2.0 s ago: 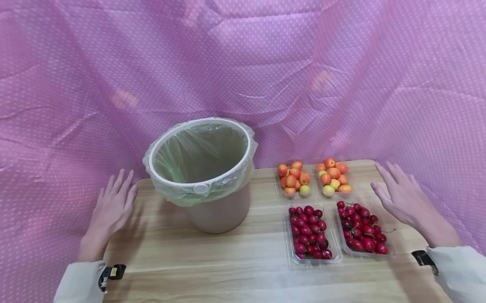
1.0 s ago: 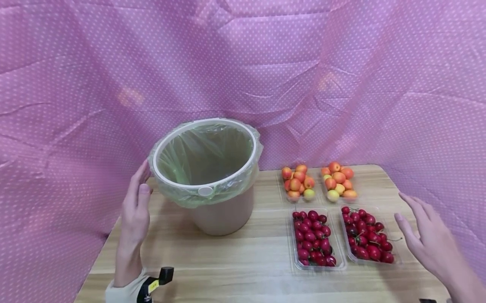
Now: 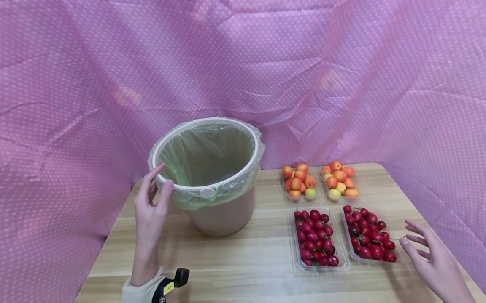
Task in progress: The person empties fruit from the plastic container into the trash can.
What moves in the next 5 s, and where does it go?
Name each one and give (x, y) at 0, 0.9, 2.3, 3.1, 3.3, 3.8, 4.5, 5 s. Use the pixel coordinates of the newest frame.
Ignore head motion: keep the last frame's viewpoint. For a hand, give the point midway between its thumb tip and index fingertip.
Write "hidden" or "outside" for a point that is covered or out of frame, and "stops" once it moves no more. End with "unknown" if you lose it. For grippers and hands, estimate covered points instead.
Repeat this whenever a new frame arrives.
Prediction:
clear plastic fruit container: (370, 236) (370, 236) (371, 235) (366, 211) (361, 202) (339, 176) (316, 144) (303, 130)
right hand: (399, 229) (394, 248) (392, 247) (394, 225) (387, 213) (366, 187) (344, 155) (331, 139)

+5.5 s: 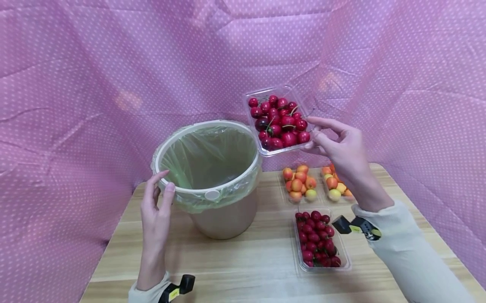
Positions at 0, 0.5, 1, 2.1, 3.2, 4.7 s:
clear plastic fruit container: (278, 120) (260, 115) (246, 112) (231, 129) (226, 134) (223, 138)
right hand: (306, 128) (286, 124) (275, 121) (256, 135) (249, 140) (244, 146)

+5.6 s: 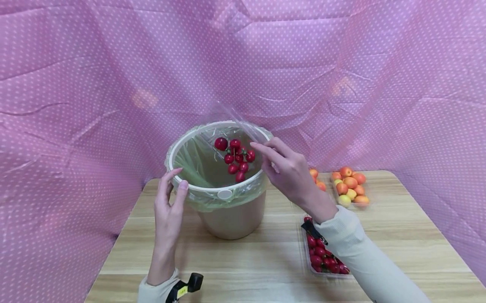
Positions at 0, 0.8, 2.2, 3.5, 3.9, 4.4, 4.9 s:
clear plastic fruit container: (236, 141) (238, 131) (318, 155) (379, 202) (387, 215) (388, 239) (383, 244)
right hand: (255, 150) (266, 146) (353, 180) (411, 223) (416, 232) (422, 249) (416, 256)

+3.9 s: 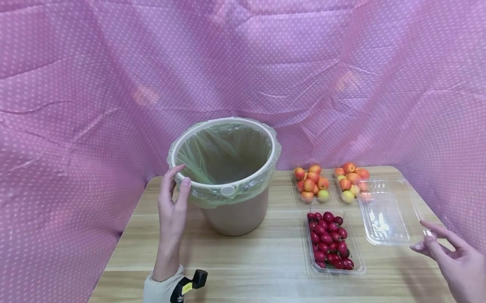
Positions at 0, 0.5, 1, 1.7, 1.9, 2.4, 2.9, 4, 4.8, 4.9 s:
clear plastic fruit container: (392, 212) (393, 237) (387, 241) stops
clear plastic fruit container: (332, 242) (332, 242) (332, 242) (332, 242) (332, 242) (332, 242) (332, 242) (324, 238) (329, 223) (329, 219)
right hand: (420, 229) (427, 246) (420, 252) (427, 250) (413, 252) (373, 264) (352, 261) (344, 251) (351, 238) (352, 234)

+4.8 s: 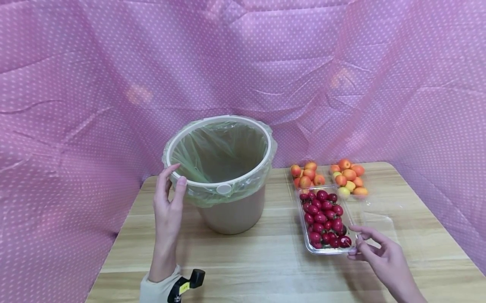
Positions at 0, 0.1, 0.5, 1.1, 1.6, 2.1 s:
clear plastic fruit container: (326, 221) (326, 217) (324, 199) (323, 165) (312, 144) hidden
right hand: (348, 234) (349, 231) (349, 212) (351, 176) (341, 155) unknown

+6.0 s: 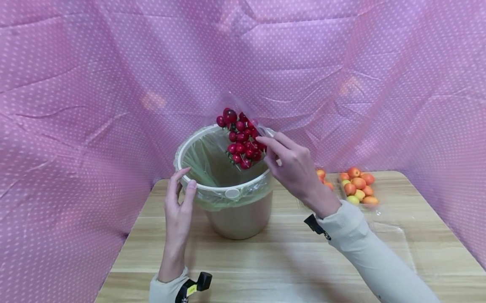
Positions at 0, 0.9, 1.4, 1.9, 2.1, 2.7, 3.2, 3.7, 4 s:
clear plastic fruit container: (240, 134) (239, 133) (239, 126) (273, 115) (285, 125) (306, 164) (320, 195) (326, 222) (332, 238)
right hand: (260, 146) (259, 145) (262, 143) (305, 141) (321, 150) (337, 184) (348, 215) (353, 240) (357, 252)

